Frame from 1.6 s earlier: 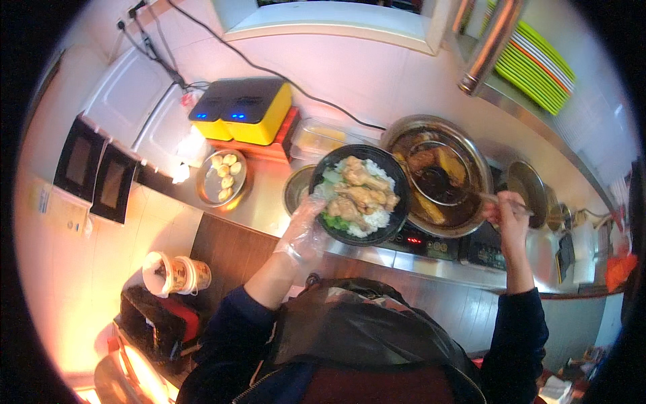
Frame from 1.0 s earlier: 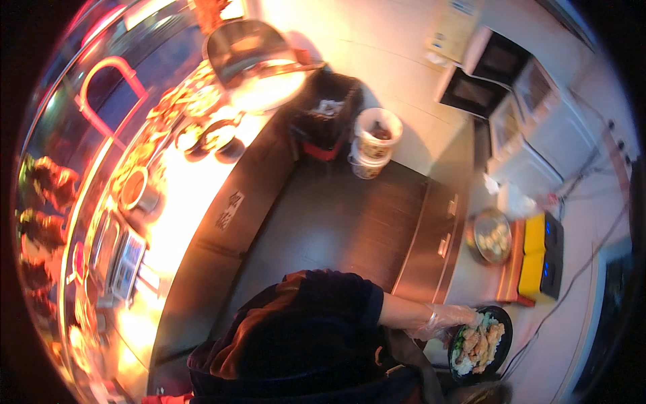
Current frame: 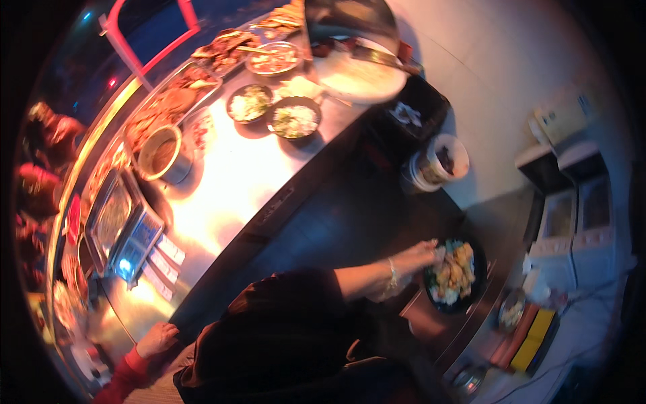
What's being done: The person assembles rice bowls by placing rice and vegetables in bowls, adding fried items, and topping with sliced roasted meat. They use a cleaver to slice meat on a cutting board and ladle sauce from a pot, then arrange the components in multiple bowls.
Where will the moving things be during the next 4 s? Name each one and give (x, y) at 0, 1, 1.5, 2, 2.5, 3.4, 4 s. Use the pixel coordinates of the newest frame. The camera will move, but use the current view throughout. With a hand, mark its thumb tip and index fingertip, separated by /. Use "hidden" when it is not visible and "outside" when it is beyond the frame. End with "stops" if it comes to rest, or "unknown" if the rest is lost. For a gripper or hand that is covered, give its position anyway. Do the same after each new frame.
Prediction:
black bowl of rice with chicken pieces: (454, 275) (512, 374) outside outside outside (500, 372) (430, 224)
left hand: (443, 256)/(440, 244) (524, 362)/(519, 358) outside/(503, 402) outside/(501, 403) (506, 400)/(503, 400) (507, 361)/(501, 355) (409, 207)/(413, 196)
right hand: (477, 346)/(474, 345) outside outside outside outside outside (437, 275)/(437, 259)

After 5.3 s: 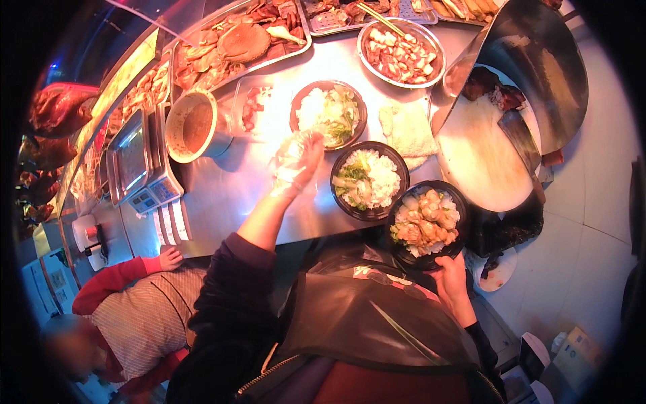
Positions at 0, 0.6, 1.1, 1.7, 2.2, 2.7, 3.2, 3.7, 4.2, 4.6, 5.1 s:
black bowl of rice with chicken pieces: (428, 224) (427, 209) (426, 205) (425, 203) (429, 202) (431, 195) (418, 214) (434, 233) (520, 296) (519, 383) (532, 402)
piece of green vegetable: hidden (340, 123) (336, 112) (330, 100) (339, 93) (333, 100) (449, 203) (449, 208) (533, 294) (520, 391) hidden
left hand: (320, 142)/(317, 139) (341, 97)/(345, 92) (339, 120)/(340, 116) (324, 104)/(322, 100) (340, 92)/(338, 84) (326, 98)/(326, 91) (438, 206)/(454, 188) (452, 218)/(469, 207) (507, 172)/(512, 169) (564, 213)/(566, 214) (574, 266)/(572, 271)
right hand: (437, 259)/(439, 236) (436, 243)/(442, 221) (437, 240)/(441, 220) (437, 239)/(443, 217) (441, 242)/(446, 218) (446, 233)/(451, 208) (433, 240)/(437, 211) (446, 261)/(450, 234) (506, 325)/(515, 311) (504, 393)/(506, 386) outside/(527, 402)

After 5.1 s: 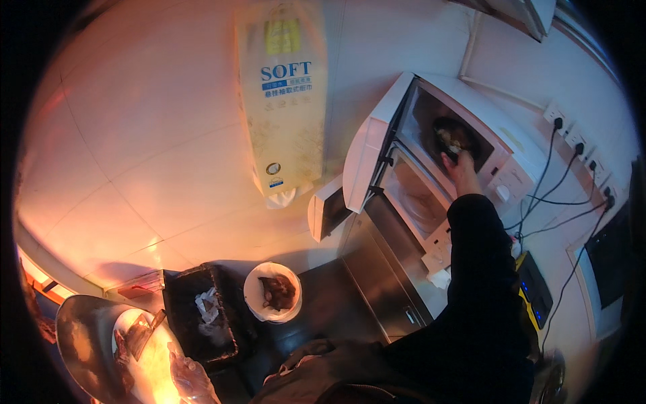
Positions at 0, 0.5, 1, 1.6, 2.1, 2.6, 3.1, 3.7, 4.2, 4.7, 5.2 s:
cleaver: (146, 331) (146, 331) (146, 331) (146, 331) (162, 346) (169, 349) (173, 348) (171, 348) (128, 342) (135, 352) (136, 357)
chunk of roast duck: (136, 361) (136, 361) (136, 361) (136, 361) (136, 361) (136, 361) (129, 348) (158, 387) (163, 392) stops
white microwave door with dark window: (376, 141) (395, 160) hidden hidden hidden hidden hidden hidden hidden hidden hidden
left hand: (172, 356)/(176, 359) (195, 357)/(197, 345) outside outside outside outside/(152, 401) (127, 350)/(126, 347) outside (175, 399)/(180, 398) (186, 403)/(185, 401) (178, 400)/(182, 400)
right hand: (459, 147)/(456, 148) (407, 122)/(394, 104) (335, 269)/(322, 258) outside (183, 355)/(176, 346) (186, 359)/(182, 354) (198, 372)/(198, 366) (191, 363)/(187, 358) (155, 377)/(151, 372) (159, 384)/(156, 379) (153, 380)/(151, 377)

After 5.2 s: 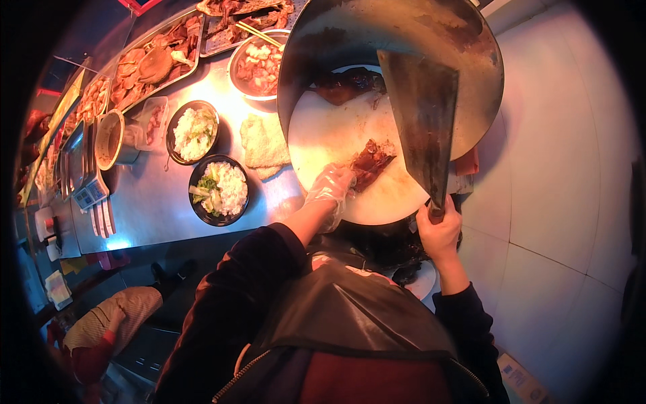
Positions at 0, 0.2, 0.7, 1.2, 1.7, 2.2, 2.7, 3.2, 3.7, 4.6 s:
cleaver: (424, 126) (400, 159) (395, 192) (396, 193) (369, 180) (394, 179) (446, 179) (455, 177) (451, 175) (448, 185)
chunk of roast duck: (369, 165) (370, 161) (369, 172) (362, 174) (357, 182) (332, 148) (313, 99) (317, 106) stops
left hand: (354, 183)/(350, 181) (359, 174)/(353, 175) (360, 174)/(361, 182) (356, 175)/(358, 181) (354, 171)/(360, 178) (331, 151)/(332, 152) (358, 119)/(354, 106) (405, 137)/(405, 129) (390, 148)/(396, 145) (379, 157)/(375, 148)
right hand: (423, 207)/(429, 205) (410, 223)/(416, 218) (407, 241)/(413, 239) (406, 239)/(412, 236) (389, 234)/(394, 228) (393, 239)/(401, 233) (416, 234)/(423, 230) (417, 232)/(423, 229) (415, 230)/(420, 228) (400, 236)/(405, 238)

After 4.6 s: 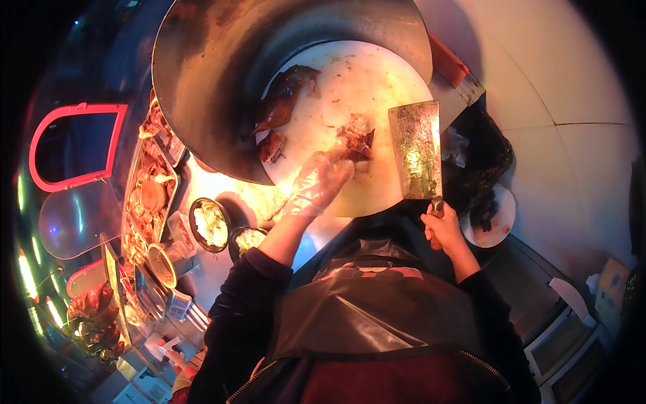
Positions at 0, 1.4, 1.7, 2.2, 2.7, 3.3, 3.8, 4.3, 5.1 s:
cleaver: (417, 151) (289, 260) (343, 211) (407, 161) (405, 152) (380, 163) (367, 180) (333, 167) (332, 178)
roast duck leg: (284, 98) (284, 98) (284, 98) (284, 98) (293, 98) (328, 180) (333, 187) (337, 191) (346, 199)
chopped roast duck slices: (354, 140) (251, 261) (254, 261) stops
left hand: (343, 165)/(336, 158) (256, 263)/(237, 256) (262, 260)/(246, 252) (263, 239)/(252, 222) (274, 129)/(267, 133) (312, 223)/(310, 212) (313, 227)/(311, 222) (311, 227)/(314, 223) (320, 230)/(319, 226)
right hand: (422, 216)/(428, 214) (339, 294)/(339, 286) (388, 268)/(390, 259) (423, 225)/(430, 220) (425, 217)/(433, 209) (420, 223)/(425, 213) (406, 232)/(409, 219) (378, 206)/(380, 193) (380, 212)/(381, 201)

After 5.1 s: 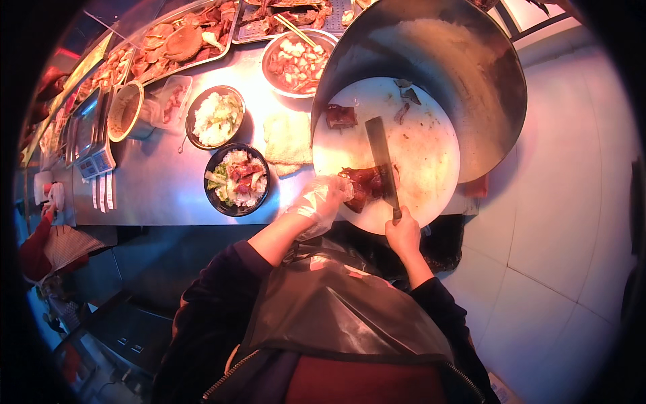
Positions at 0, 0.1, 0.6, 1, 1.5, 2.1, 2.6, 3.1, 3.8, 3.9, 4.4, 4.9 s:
cleaver: (382, 164) (375, 148) (392, 148) (375, 161) (386, 148) (410, 217) (393, 226) (290, 188) (434, 177) stops
roast duck leg: (362, 187) (362, 181) (360, 181) (360, 172) (348, 145) (342, 155) stops
chopped roast duck leg slices: hidden hidden hidden (392, 170) (392, 170) (387, 177) (382, 195) (237, 183) (242, 188) stops
left hand: (347, 191)/(343, 189) (349, 193)/(343, 189) (342, 189)/(340, 185) (350, 180)/(347, 178) (343, 152)/(335, 152) (400, 188)/(411, 163) (384, 199)/(383, 179) (226, 183)/(222, 169) (225, 187)/(222, 182) (221, 187)/(220, 183) (153, 124)/(154, 123) (171, 97)/(167, 100)
right hand: (396, 215)/(400, 208) (390, 208)/(394, 201) (398, 219)/(403, 215) (391, 220)/(395, 216) (398, 214)/(402, 208) (392, 264)/(396, 261) (385, 280)/(388, 269) (318, 257)/(322, 248) (419, 231)/(430, 224) (418, 230)/(429, 222) (321, 226)/(325, 217) (276, 210)/(282, 203)

